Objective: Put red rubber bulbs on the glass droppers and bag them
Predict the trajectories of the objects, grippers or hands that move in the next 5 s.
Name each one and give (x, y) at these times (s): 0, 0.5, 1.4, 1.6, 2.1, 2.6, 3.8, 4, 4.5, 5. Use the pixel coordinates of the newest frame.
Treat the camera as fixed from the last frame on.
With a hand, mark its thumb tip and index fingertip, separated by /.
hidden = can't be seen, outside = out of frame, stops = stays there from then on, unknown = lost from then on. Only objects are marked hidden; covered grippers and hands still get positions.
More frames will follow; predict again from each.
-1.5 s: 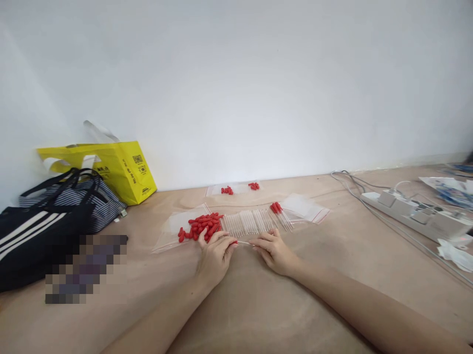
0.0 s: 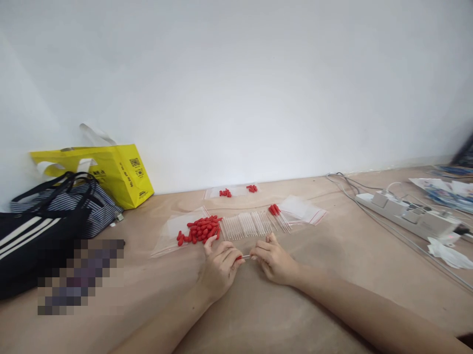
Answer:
red rubber bulb: (239, 259) (238, 253) (268, 208) stops
glass dropper tube: (251, 257) (251, 251) (274, 218) (274, 218) hidden hidden (276, 222) stops
left hand: (242, 255)/(243, 262) (237, 252)/(245, 249) (227, 249)/(230, 237) (225, 249)/(228, 239) (218, 243)/(217, 239) (216, 224)/(214, 225) (235, 251)/(238, 252) (233, 250)/(237, 248) (234, 249)/(240, 249) (238, 252)/(241, 256)
right hand: (257, 255)/(251, 260) (257, 253)/(253, 252) (273, 216)/(274, 220) (272, 215)/(274, 219) (274, 218)/(274, 223) (272, 217)/(275, 221) (257, 248)/(260, 251) (256, 245)/(256, 249) (254, 251)/(251, 254) (256, 255)/(252, 257)

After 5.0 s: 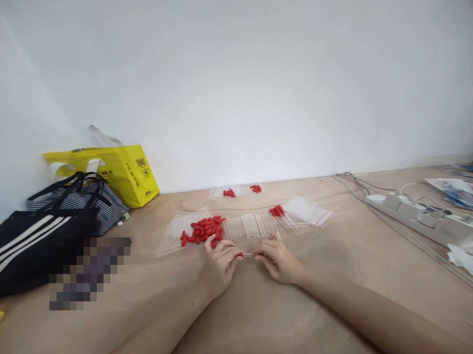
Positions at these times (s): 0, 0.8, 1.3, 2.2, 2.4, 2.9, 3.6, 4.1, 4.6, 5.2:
red rubber bulb: (240, 255) (240, 256) (240, 258) (239, 252) (241, 253) (271, 211) stops
glass dropper tube: (251, 255) (252, 256) (250, 258) (251, 252) (252, 253) (279, 221) (277, 218) hidden hidden (280, 224)
left hand: (241, 254)/(244, 257) (242, 257)/(246, 262) (242, 258)/(244, 263) (241, 252)/(243, 257) (242, 252)/(243, 256) (232, 248)/(232, 229) (232, 249)/(233, 233) (231, 250)/(232, 239) (215, 227)/(213, 226) (221, 214)/(219, 219)
right hand: (259, 257)/(255, 259) (259, 257)/(252, 260) (254, 259)/(249, 263) (257, 252)/(253, 256) (256, 253)/(253, 256) (280, 218)/(280, 217) (277, 218)/(279, 218) (279, 222)/(281, 227) (276, 218)/(281, 226) (267, 249)/(270, 250)

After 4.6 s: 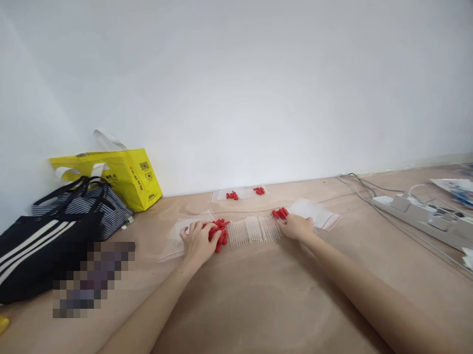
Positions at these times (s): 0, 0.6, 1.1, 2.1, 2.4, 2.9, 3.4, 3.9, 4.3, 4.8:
glass dropper tube: hidden (264, 253) (261, 259) (256, 259) (256, 262) (257, 263) (257, 258) (259, 262) (259, 264) (257, 259)
left hand: (219, 230)/(217, 229) (225, 217)/(223, 222) (242, 265)/(246, 260) (245, 258)/(249, 261) (246, 261)/(250, 265) (249, 263)/(252, 269) (249, 259)/(252, 256) (252, 264)/(254, 267) (252, 264)/(254, 267) (250, 260)/(250, 262)
right hand: (281, 220)/(286, 229) (272, 253)/(276, 254) (265, 259)/(269, 259) (263, 261)/(258, 265) (266, 263)/(258, 266) (264, 263)/(257, 269) (262, 258)/(261, 259) stops

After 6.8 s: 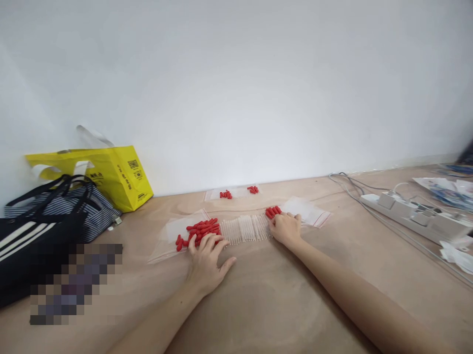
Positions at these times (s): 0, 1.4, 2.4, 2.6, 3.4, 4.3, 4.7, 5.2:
red rubber bulb: hidden hidden (238, 264) (235, 257) (235, 256) (239, 265) (237, 260) (265, 213)
glass dropper tube: hidden (250, 262) (256, 263) (257, 253) (247, 257) (251, 262) (249, 259) (275, 223)
left hand: (232, 257)/(230, 247) (214, 240)/(211, 245) (237, 264)/(239, 264) (235, 258)/(238, 258) (236, 257)/(240, 260) (242, 266)/(243, 271) (241, 261)/(242, 265) (225, 252)/(227, 237)
right hand: (273, 221)/(275, 227) (261, 259)/(265, 259) (259, 258)/(262, 259) (263, 249)/(263, 253) (257, 259)/(249, 260) (257, 263)/(251, 267) (254, 262)/(249, 264) (277, 223)/(275, 224)

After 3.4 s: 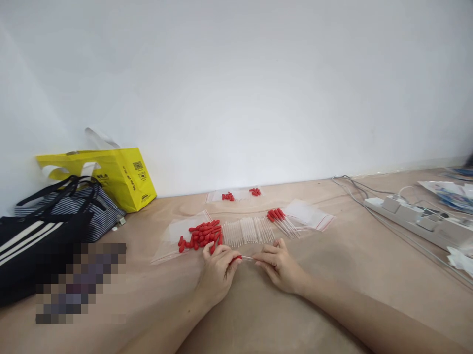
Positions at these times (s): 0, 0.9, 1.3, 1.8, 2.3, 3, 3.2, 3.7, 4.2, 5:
red rubber bulb: (237, 258) (243, 267) (240, 263) (267, 215) (269, 214) (263, 216) stops
glass dropper tube: (250, 259) (255, 264) (252, 262) (277, 225) (275, 224) (272, 227) stops
glass dropper tube: hidden hidden hidden hidden hidden hidden hidden hidden (267, 232) (248, 252)
left hand: (239, 259)/(242, 262) (244, 268)/(245, 273) (243, 263)/(244, 267) (227, 253)/(229, 239) (222, 248)/(220, 245) (217, 242)/(217, 243) (217, 240)/(217, 241) (229, 259)/(231, 260) (235, 258)/(238, 259) (231, 253)/(236, 252)
right hand: (259, 262)/(251, 262) (259, 265)/(253, 269) (256, 264)/(251, 266) (279, 226)/(277, 226) (274, 224)/(276, 227) (273, 227)/(275, 232) (273, 228)/(277, 235) (273, 225)/(277, 237) (270, 231)/(267, 234) (259, 256)/(248, 254)

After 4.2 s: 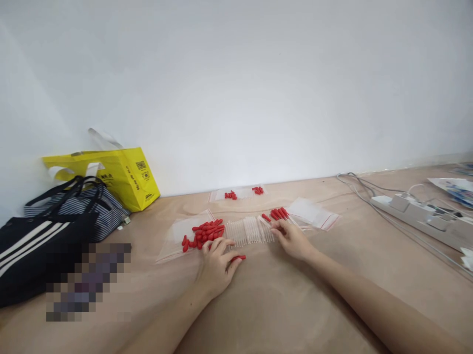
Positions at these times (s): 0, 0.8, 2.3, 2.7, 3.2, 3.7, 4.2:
red rubber bulb: (240, 258) (236, 249) (242, 266) (243, 267) (265, 215) (267, 215) (270, 215)
glass dropper tube: (271, 231) (251, 251) (254, 263) (254, 264) (277, 225) stops
left hand: (239, 257)/(241, 258) (234, 252)/(240, 251) (244, 266)/(246, 271) (245, 267)/(246, 271) (233, 254)/(235, 240) (232, 254)/(236, 247) (232, 255)/(235, 250)
right hand: (274, 230)/(271, 233) (262, 255)/(251, 254) (262, 262)/(259, 266) (259, 262)/(257, 268) (280, 227)/(277, 230) (283, 226)/(285, 231) (278, 225)/(285, 234)

